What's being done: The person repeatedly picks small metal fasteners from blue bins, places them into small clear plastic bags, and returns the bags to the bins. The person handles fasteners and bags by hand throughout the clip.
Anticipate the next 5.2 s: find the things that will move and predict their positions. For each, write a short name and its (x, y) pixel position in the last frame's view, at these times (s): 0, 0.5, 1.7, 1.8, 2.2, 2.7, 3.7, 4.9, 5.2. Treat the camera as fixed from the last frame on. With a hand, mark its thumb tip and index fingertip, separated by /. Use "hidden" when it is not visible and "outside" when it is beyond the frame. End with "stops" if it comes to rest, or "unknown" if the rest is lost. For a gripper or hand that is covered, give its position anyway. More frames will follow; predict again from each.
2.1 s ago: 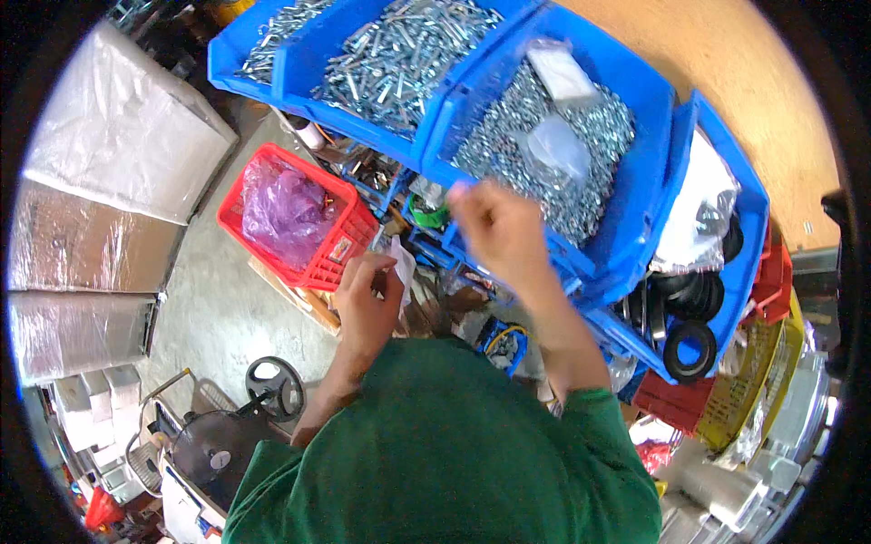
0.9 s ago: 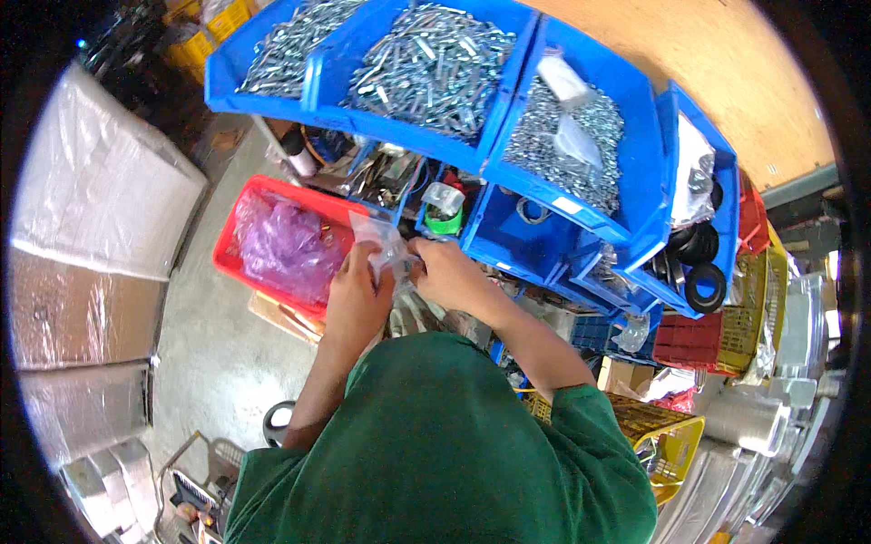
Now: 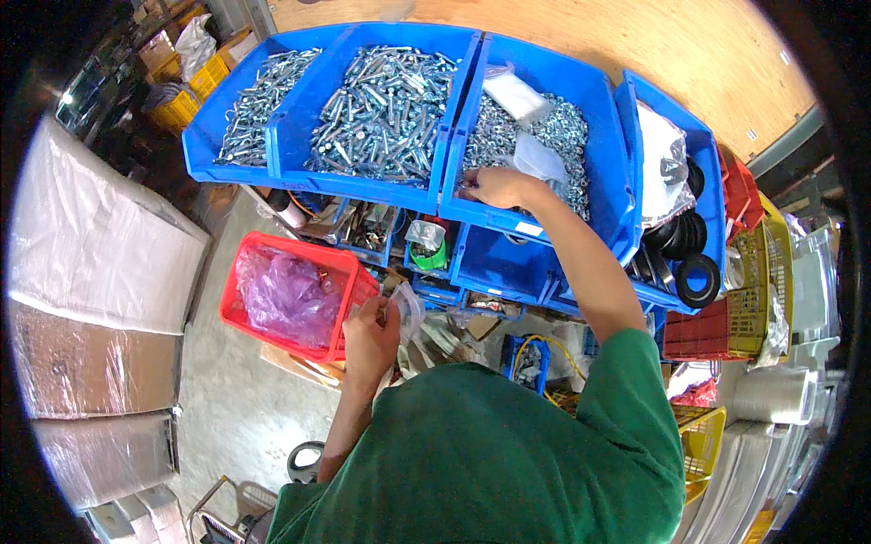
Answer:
small clear zip bag: (406, 310) (405, 314) (401, 338) (395, 339) (393, 345) (401, 345) (428, 368) (424, 368) (395, 364)
left hand: (393, 305)/(388, 306) (387, 310)/(386, 311) (408, 349)/(401, 336) (410, 352)/(402, 334) (414, 356)/(409, 334) (417, 363)/(416, 336) (423, 373)/(428, 348) (408, 374)/(413, 347) (383, 370)/(383, 346)
right hand: (462, 197)/(466, 186) (482, 155)/(489, 152) (421, 333)/(415, 342) (421, 334)/(415, 343) (429, 343)/(418, 345) (427, 363)/(430, 340) (434, 372)/(432, 362) (555, 203)/(540, 196) (447, 130)/(457, 114)

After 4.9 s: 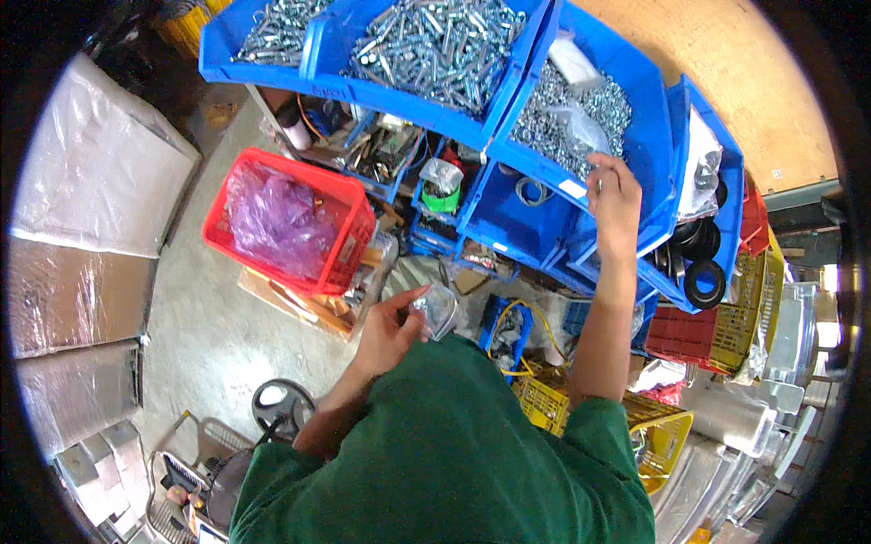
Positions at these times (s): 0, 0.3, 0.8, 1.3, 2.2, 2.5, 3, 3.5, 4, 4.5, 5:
small clear zip bag: (435, 311) (401, 304) (365, 296) (342, 258) (298, 229) (287, 250) (262, 268) (272, 246) (305, 252) (285, 231) (325, 172)
steel bolts: hidden hidden hidden (428, 43) (318, 215) hidden hidden hidden hidden hidden hidden
steel hook bolts: hidden hidden hidden hidden hidden hidden hidden outside outside outside (349, 148)
left hand: (418, 317)/(426, 288) (390, 308)/(392, 282) (358, 299)/(358, 272) (339, 260)/(341, 235) (313, 230)/(314, 206) (286, 261)/(282, 237) (265, 279)/(263, 261) (273, 254)/(273, 232) (303, 259)/(304, 237) (278, 234)/(284, 214) (313, 175)/(317, 156)
right hand: (603, 171)/(588, 160) (523, 69)/(534, 58) (429, 89)/(440, 85) (452, 45)/(463, 50) (322, 220)/(330, 208) (276, 57)/(277, 46) (323, 29)/(324, 24) outside outside outside (376, 131)/(368, 129)

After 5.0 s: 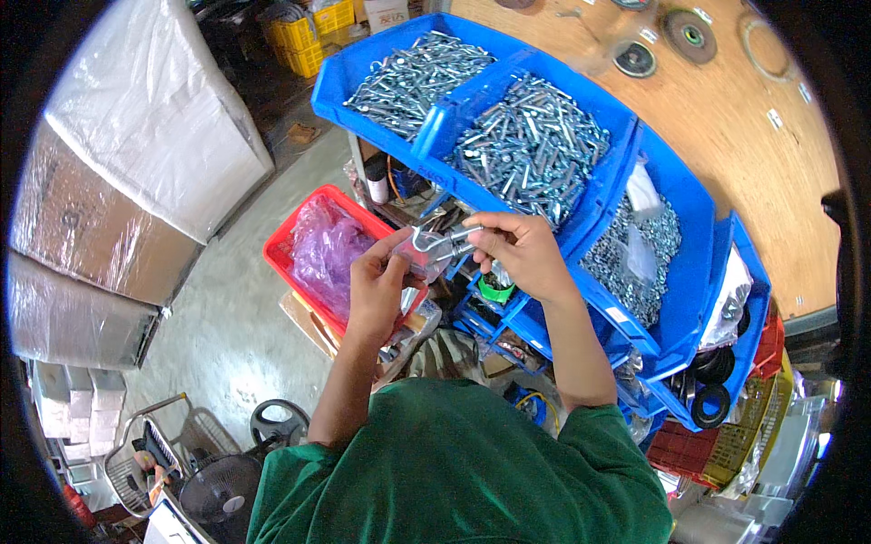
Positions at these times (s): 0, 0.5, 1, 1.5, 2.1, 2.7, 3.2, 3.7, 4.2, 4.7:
small clear zip bag: (422, 257) (496, 265) (518, 148) (535, 171) (543, 178) stops
clear plastic bag: hidden hidden hidden hidden (599, 266) (652, 200) (559, 167) hidden hidden hidden
steel hook bolts: (446, 241) (517, 255) hidden hidden hidden hidden hidden hidden hidden hidden
left hand: (405, 251)/(411, 233) (481, 236)/(490, 217) (530, 107)/(527, 102) (543, 176)/(519, 148) (580, 245)/(576, 233) (509, 277)/(509, 270) (497, 285)/(497, 277) (520, 309)/(523, 303) (622, 249)/(620, 250) (620, 228)/(609, 229)
right hand: (474, 234)/(466, 228) (519, 258)/(516, 234) (618, 257)/(623, 256) (629, 243)/(630, 240) (623, 266)/(625, 252) (670, 181)/(662, 188) (599, 142)/(594, 145) (641, 246)/(642, 250) (667, 266)/(642, 256) (679, 255)/(673, 251)

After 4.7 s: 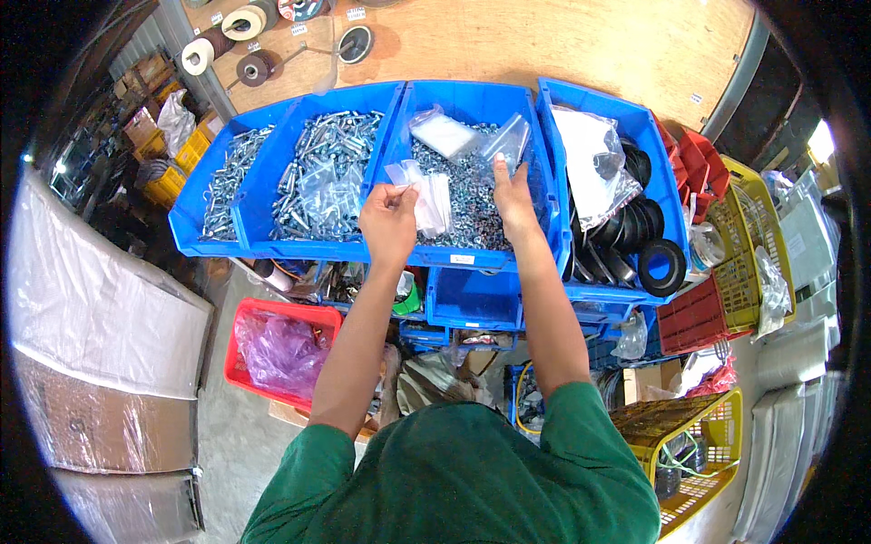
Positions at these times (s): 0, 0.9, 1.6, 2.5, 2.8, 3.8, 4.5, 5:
small clear zip bag: hidden hidden (323, 295) (316, 306) (339, 293) (379, 332) (379, 337) (387, 360)
stack of clear zip bags: (425, 199) (394, 205) (432, 203) stops
clear plastic wrapper: (508, 141) (484, 169) stops
handful of small nuts: hidden hidden hidden hidden hidden hidden (433, 209) (395, 363)
left hand: (404, 190)/(399, 198) (327, 221)/(340, 208) (336, 309)/(335, 304) (340, 317)/(344, 328) (352, 319)/(352, 329) (364, 338)/(355, 345) (367, 340)/(359, 345) (383, 366)/(377, 374)
right hand: (495, 162)/(499, 162) (442, 199)/(449, 194) (349, 301)/(343, 277) (354, 332)/(347, 318) (366, 328)/(360, 324) (409, 243)/(417, 230) (428, 199)/(419, 204) (386, 352)/(382, 367)

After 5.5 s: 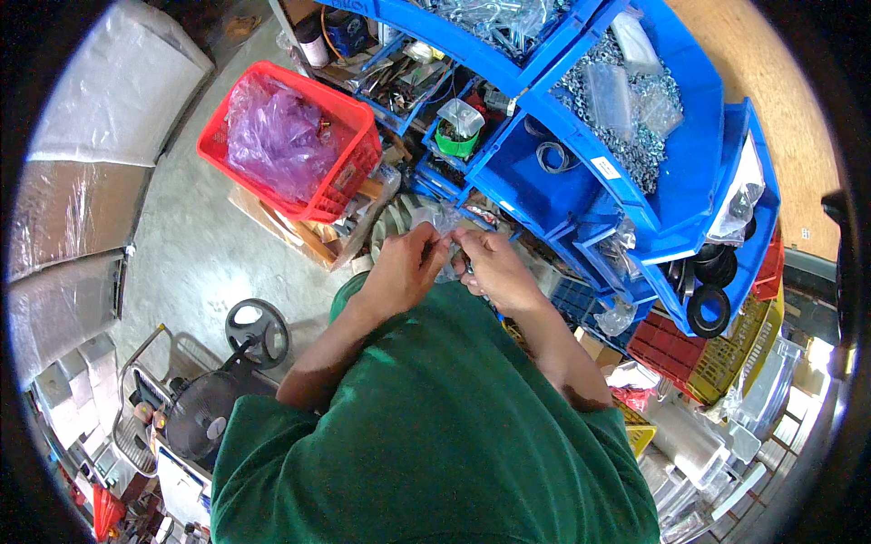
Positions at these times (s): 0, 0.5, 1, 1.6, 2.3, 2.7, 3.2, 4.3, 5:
small clear zip bag: (438, 231) (443, 231) (450, 235) (445, 240) (356, 232) (324, 232) (305, 218) (279, 163) (263, 196)
steel bolts: hidden hidden hidden hidden hidden hidden outside (277, 160) hidden
left hand: (446, 245)/(432, 250) (441, 255)/(432, 258) (444, 257)/(436, 260) (441, 258)/(434, 259) (352, 238)/(346, 248) (320, 240)/(319, 249) (302, 221)/(302, 230) (281, 167)/(287, 174) (257, 199)/(262, 212)
right hand: (460, 231)/(444, 247) (466, 253)/(449, 237) (471, 263)/(453, 246) (462, 245)/(451, 242) outside outside outside (279, 166)/(273, 146) outside

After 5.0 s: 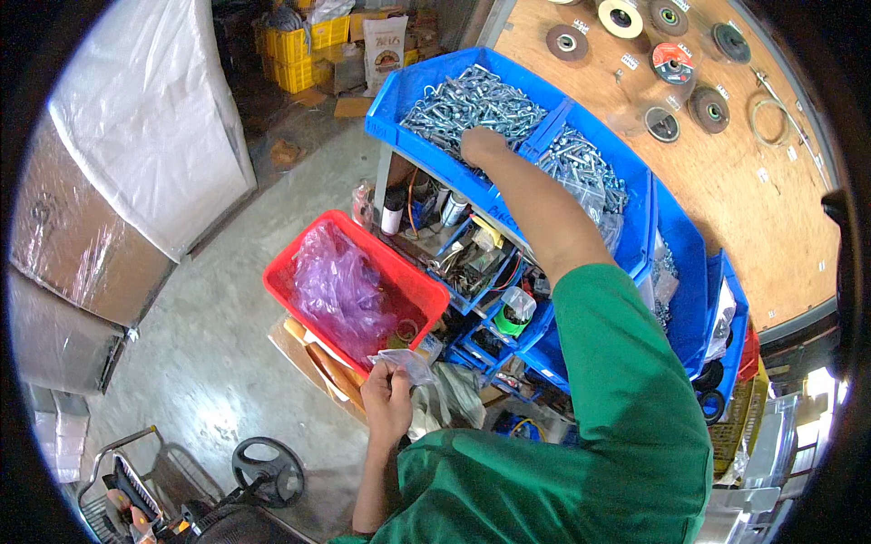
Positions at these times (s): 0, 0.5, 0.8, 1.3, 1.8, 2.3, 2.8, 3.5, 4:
small clear zip bag: (406, 366) (409, 359) (412, 341) (419, 320) (423, 335) (438, 317) (501, 345) (510, 380) (520, 388)
steel hook bolts: hidden (488, 128) (498, 114) (432, 312) (447, 304) (464, 295) (517, 313) (513, 369) hidden
left hand: (400, 368)/(402, 380) (402, 361)/(404, 370) (402, 340)/(405, 351) (410, 321)/(418, 328) (412, 317)/(422, 324) (453, 294)/(459, 306) (507, 351)/(509, 362) (512, 388)/(507, 392) (507, 399)/(500, 395)
right hand: (473, 151)/(473, 144) (491, 114)/(496, 121) (488, 114)/(491, 126) (446, 318)/(444, 307) (440, 315)/(431, 309) (456, 290)/(443, 274) (513, 332)/(506, 303) (521, 374)/(515, 364) (545, 377)/(537, 373)

